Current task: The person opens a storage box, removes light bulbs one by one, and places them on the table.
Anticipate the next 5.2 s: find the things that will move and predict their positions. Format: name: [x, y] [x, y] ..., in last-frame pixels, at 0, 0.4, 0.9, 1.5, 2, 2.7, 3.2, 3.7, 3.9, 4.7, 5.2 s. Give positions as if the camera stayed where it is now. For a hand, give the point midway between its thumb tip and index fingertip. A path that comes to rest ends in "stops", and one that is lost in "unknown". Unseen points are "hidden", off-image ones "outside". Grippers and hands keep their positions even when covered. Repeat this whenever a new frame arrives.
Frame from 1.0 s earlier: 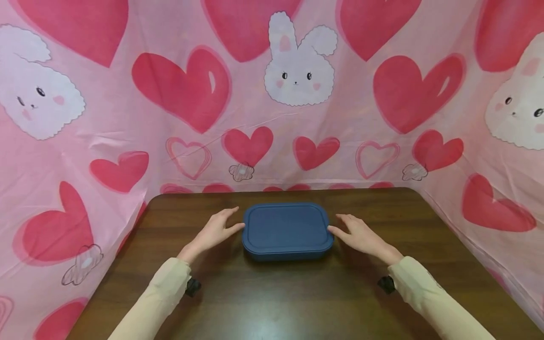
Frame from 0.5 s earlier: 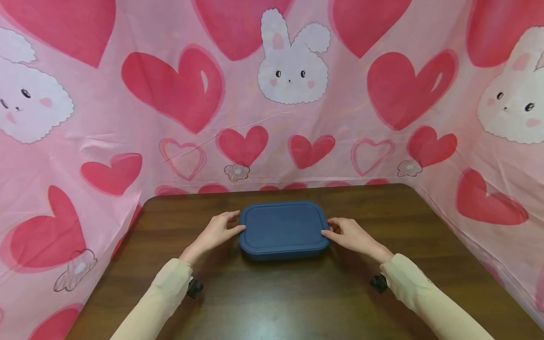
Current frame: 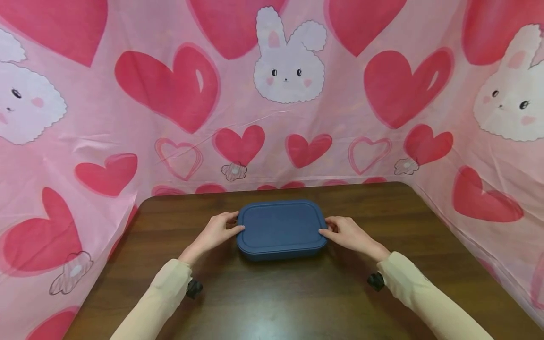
blue storage box lid: [281, 226] [281, 225] [280, 224] [269, 224] [258, 224] [235, 226] [213, 230] [193, 232] [187, 234] [174, 242] [174, 248]
left hand: [240, 221] [240, 221] [238, 220] [227, 218] [215, 218] [190, 219] [169, 224] [149, 226] [142, 227] [126, 234] [128, 239]
right hand: [323, 235] [322, 231] [321, 228] [312, 228] [300, 232] [278, 239] [256, 236] [237, 243] [232, 246] [213, 257] [214, 264]

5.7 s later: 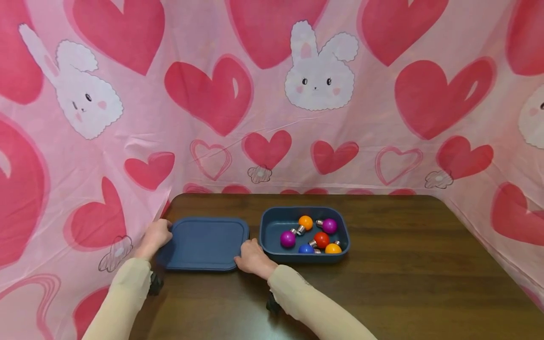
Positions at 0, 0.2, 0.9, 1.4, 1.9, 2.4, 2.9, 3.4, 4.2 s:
left hand: [165, 231] [166, 234] [167, 238] [168, 238] [170, 238] [195, 222] [224, 219] [247, 223] [264, 231]
right hand: [238, 260] [239, 262] [239, 258] [239, 260] [235, 259] [236, 255] [262, 240] [286, 238] [313, 234]

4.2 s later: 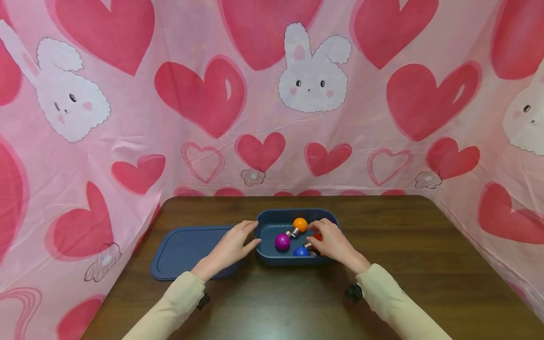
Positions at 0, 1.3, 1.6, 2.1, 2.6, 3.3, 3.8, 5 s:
red light bulb: [316, 240] [313, 241] [313, 241] [311, 239] [317, 230] [333, 220] [346, 218] [364, 227]
right hand: [309, 237] [314, 244] [313, 244] [312, 242] [317, 234] [334, 225] [348, 223] [368, 232]

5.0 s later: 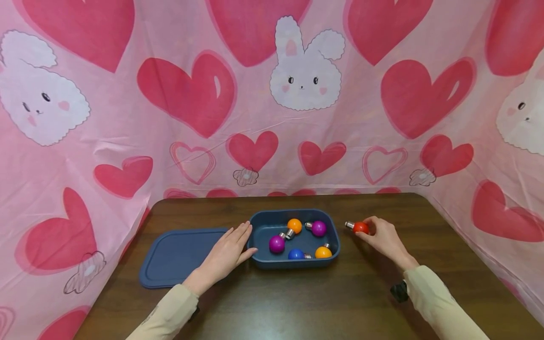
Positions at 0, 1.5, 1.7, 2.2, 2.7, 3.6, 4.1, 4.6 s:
red light bulb: [359, 228] [359, 232] [359, 232] [359, 233] [357, 235] [355, 236] stops

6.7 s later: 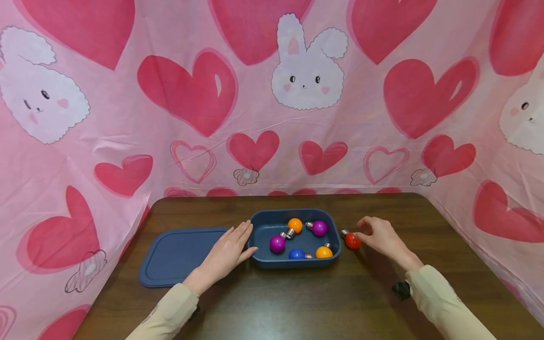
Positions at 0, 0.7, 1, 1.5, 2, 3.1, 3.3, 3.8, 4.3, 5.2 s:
purple light bulb: [318, 228] [318, 228] [318, 228] [318, 228] [314, 228] [310, 227] [311, 225] [319, 220] [328, 214] [354, 217]
right hand: [358, 234] [332, 220] [322, 220] [315, 224] [314, 232] [311, 232] [312, 230] [319, 223] [328, 216] [356, 220]

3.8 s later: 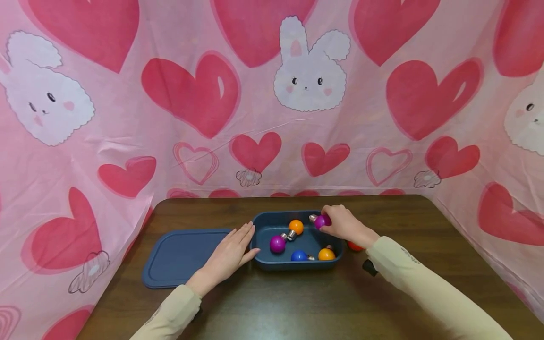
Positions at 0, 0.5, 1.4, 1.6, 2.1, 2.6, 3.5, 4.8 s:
purple light bulb: [321, 222] [330, 216] [357, 219] [361, 223] [368, 232] [371, 238] stops
right hand: [321, 225] [331, 218] [359, 222] [363, 226] [372, 236] [374, 242] [375, 243] [374, 234]

